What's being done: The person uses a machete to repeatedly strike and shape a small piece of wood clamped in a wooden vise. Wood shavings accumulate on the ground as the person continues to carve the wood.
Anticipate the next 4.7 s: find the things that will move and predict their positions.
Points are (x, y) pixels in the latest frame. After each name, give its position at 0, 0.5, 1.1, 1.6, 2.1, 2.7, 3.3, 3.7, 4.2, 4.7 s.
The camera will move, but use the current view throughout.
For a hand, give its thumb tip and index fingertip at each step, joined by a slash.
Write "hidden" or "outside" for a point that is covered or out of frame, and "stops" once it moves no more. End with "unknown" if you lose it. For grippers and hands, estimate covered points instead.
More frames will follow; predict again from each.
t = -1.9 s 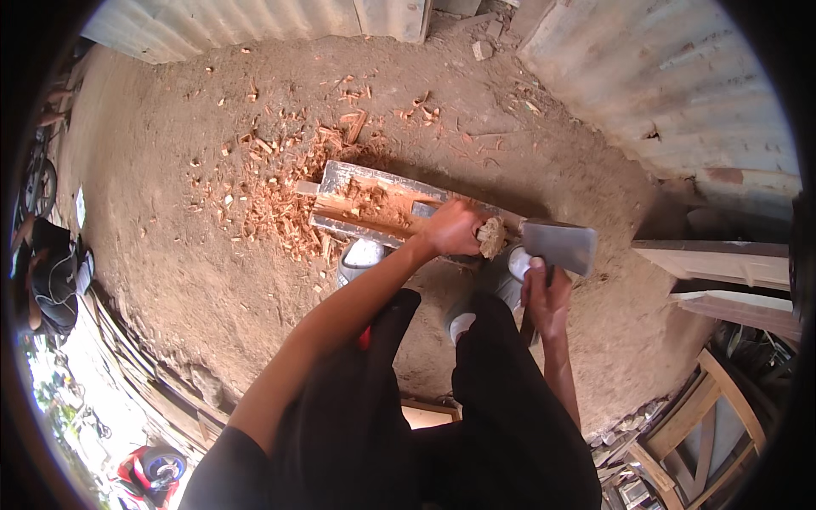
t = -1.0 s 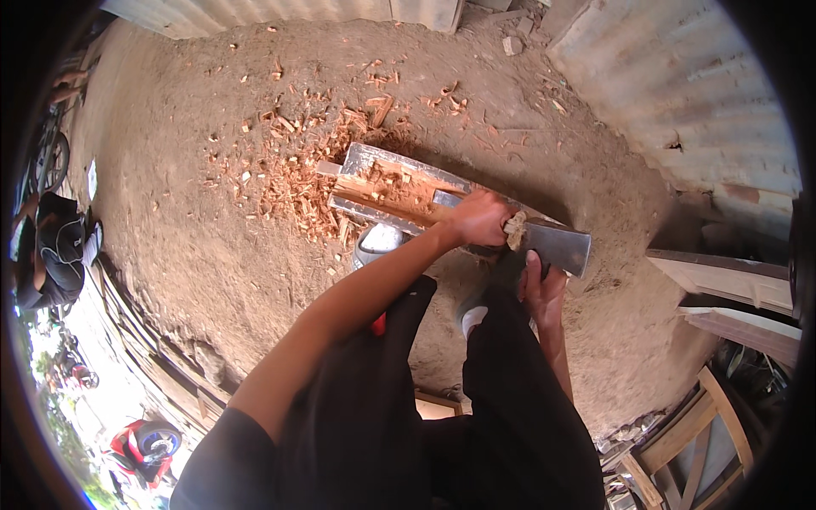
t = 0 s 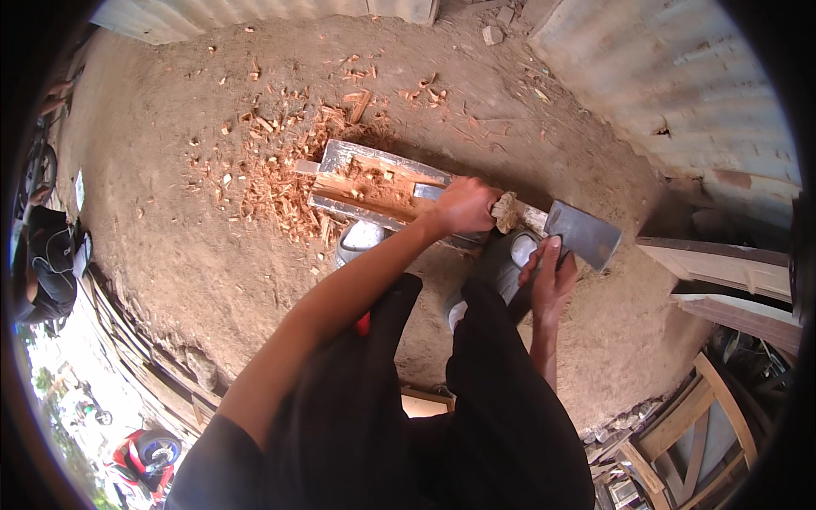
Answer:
steel hatchet with dark handle: (571, 241) (539, 235) (565, 242) (543, 228) (566, 229) (565, 228) (540, 213) (578, 223) (552, 233) (573, 238)
chisel with frayed wooden handle: (498, 210) (497, 213) (500, 213) (501, 203) (507, 203) (507, 204) (484, 193) (512, 222) (503, 223) (519, 217)
left hand: (494, 214)/(494, 204) (489, 217)/(495, 204) (492, 218)/(495, 209) (497, 208)/(494, 199) (500, 211)/(499, 201) (499, 211)/(499, 201) (473, 204)/(474, 192) (496, 233)/(501, 222) (491, 233)/(495, 222) (508, 224)/(510, 214)
right hand: (556, 236)/(540, 253) (527, 240)/(522, 259) (551, 240)/(537, 252) (534, 233)/(527, 255) (540, 226)/(531, 242) (551, 224)/(537, 238) (526, 222)/(514, 235) (556, 247)/(556, 233) (524, 267)/(529, 263) (553, 266)/(550, 274)

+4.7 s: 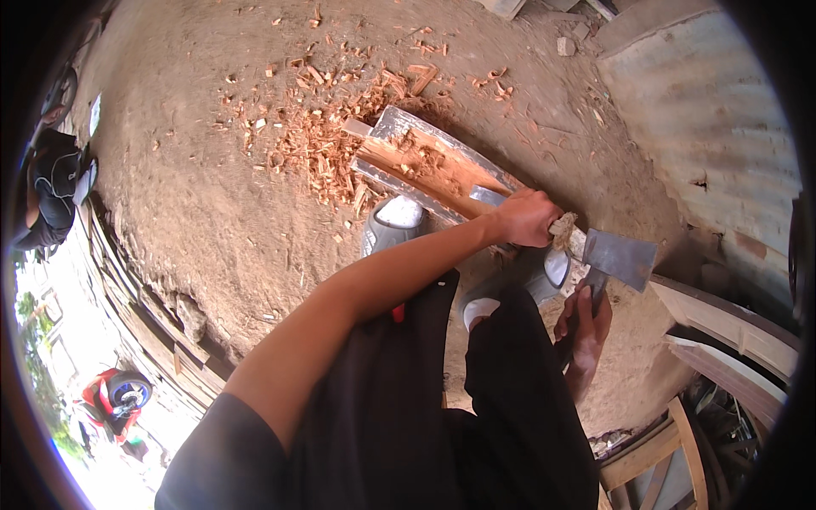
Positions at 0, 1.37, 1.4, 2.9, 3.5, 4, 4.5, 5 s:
steel hatchet with dark handle: (609, 263) (583, 254) (579, 252) (569, 245) (575, 246) (586, 241) (556, 232) (591, 262)
chisel with frayed wooden handle: (557, 228) (542, 211) (540, 211) (527, 209) (526, 209) (525, 206) (509, 207) (537, 250)
left hand: (546, 233)/(549, 224) (540, 217)/(543, 208) (539, 217)/(541, 208) (530, 218)/(526, 208) (524, 217)/(525, 206) (523, 214)/(522, 204) (502, 212)/(500, 203) (532, 261)/(537, 248)
right hand: (586, 285)/(579, 291) (561, 275)/(557, 283) (556, 275)/(554, 283) (544, 272)/(542, 272) (551, 268)/(548, 275) (563, 264)/(557, 269) (534, 263)/(532, 264) (570, 290)/(563, 296)

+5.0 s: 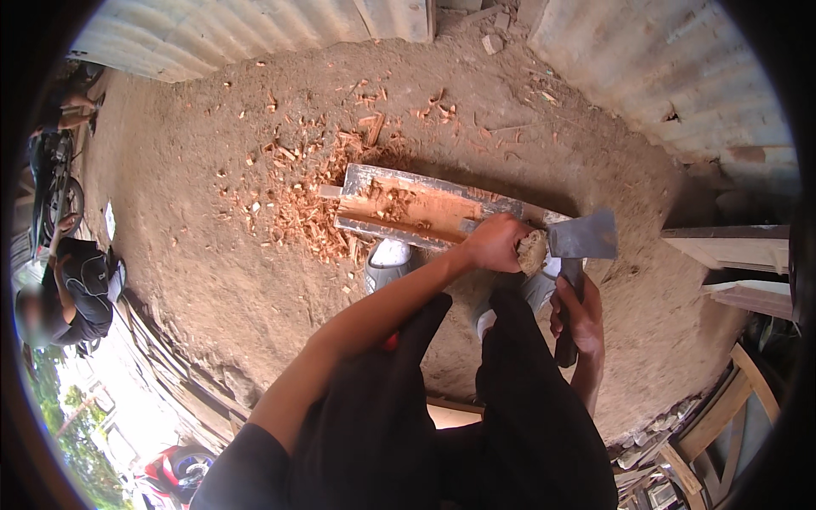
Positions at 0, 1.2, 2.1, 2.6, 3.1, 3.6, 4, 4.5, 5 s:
steel hatchet with dark handle: (576, 245) (561, 241) (569, 257) (545, 256) (572, 250) (567, 246) (562, 253) (569, 241) (552, 241)
chisel with frayed wooden handle: (525, 250) (510, 227) (511, 243) (499, 218) (506, 228) stops
left hand: (524, 262)/(525, 248) (513, 232)/(510, 222) (513, 252)/(517, 233) (505, 223)/(504, 206) (506, 239)/(504, 223) stops
right hand: (561, 279)/(559, 286) (547, 274)/(550, 277) (548, 282)/(548, 292) (532, 280)/(534, 282) (542, 271)/(545, 275) (543, 266)/(543, 271) (534, 268)/(537, 268) (544, 264)/(547, 275) (538, 264)/(543, 275)

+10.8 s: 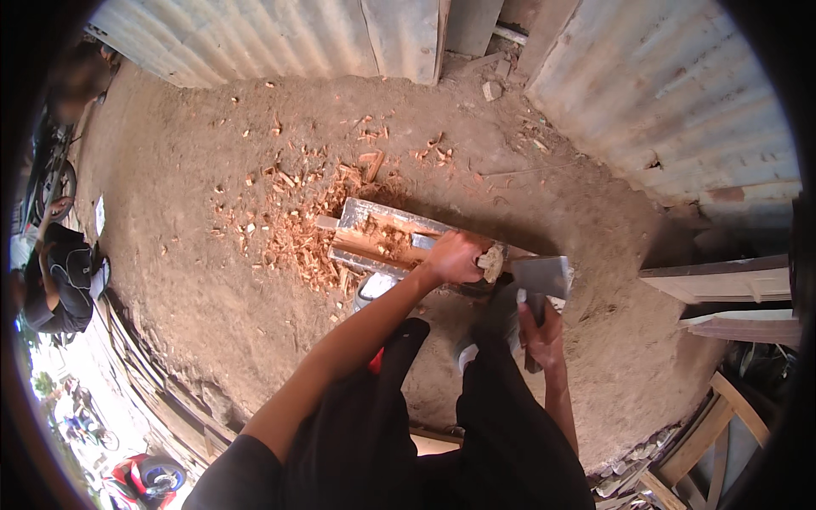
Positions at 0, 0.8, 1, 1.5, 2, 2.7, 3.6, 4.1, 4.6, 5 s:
steel hatchet with dark handle: (538, 282) (519, 284) (545, 282) (519, 280) (538, 292) (514, 279) (513, 275) (528, 282) (531, 266) (529, 275)
chisel with frayed wooden handle: (485, 261) (480, 259) (482, 261) (478, 261) (476, 258) (475, 259) (471, 256) (472, 253) stops
left hand: (480, 266)/(482, 250) (476, 263)/(478, 250) (478, 266)/(479, 251) (469, 269)/(465, 259) (469, 267)/(469, 252) (466, 271)/(461, 260) (462, 268)/(457, 259) (464, 263)/(466, 250) (461, 261)/(470, 239) (462, 260)/(466, 246)
right hand: (523, 305)/(526, 312) (508, 301)/(513, 296) (523, 301)/(525, 309) (507, 302)/(510, 305) (510, 304)/(511, 305) (502, 302)/(508, 305) (500, 296)/(506, 302) (499, 300)/(503, 302) (502, 287)/(507, 298) (495, 290)/(499, 299)

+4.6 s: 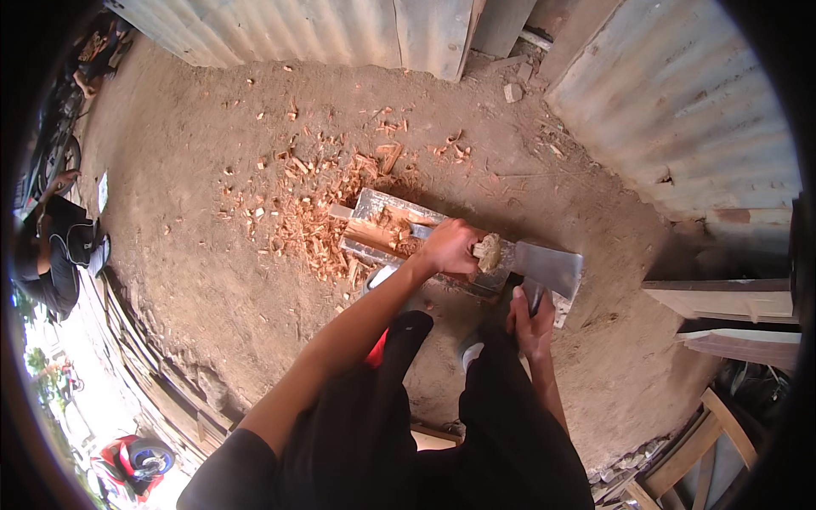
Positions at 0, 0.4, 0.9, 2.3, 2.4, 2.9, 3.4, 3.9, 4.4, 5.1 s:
steel hatchet with dark handle: (541, 274) (538, 282) (532, 268) (516, 259) (521, 257) (563, 268) (515, 253) (547, 257) (515, 255) (538, 270)
chisel with frayed wooden handle: (481, 250) (482, 252) (475, 249) (471, 248) (473, 247) (475, 242) (470, 248) (474, 243) (435, 225) (482, 287)
left hand: (472, 264)/(483, 243) (473, 263)/(477, 250) (469, 260)/(473, 248) (467, 255)/(475, 236) (466, 255)/(474, 237) (470, 254)/(478, 230) (466, 262)/(473, 237) (470, 265)/(474, 232) (452, 225)/(443, 215) (487, 292)/(495, 273)
right hand: (512, 292)/(516, 304) (504, 295)/(507, 304) (514, 289)/(516, 301) (505, 285)/(507, 299) (508, 284)/(511, 298) (517, 277)/(514, 290) (503, 281)/(507, 292) (509, 278)/(508, 290) (500, 286)/(499, 295) (520, 299)/(518, 302)

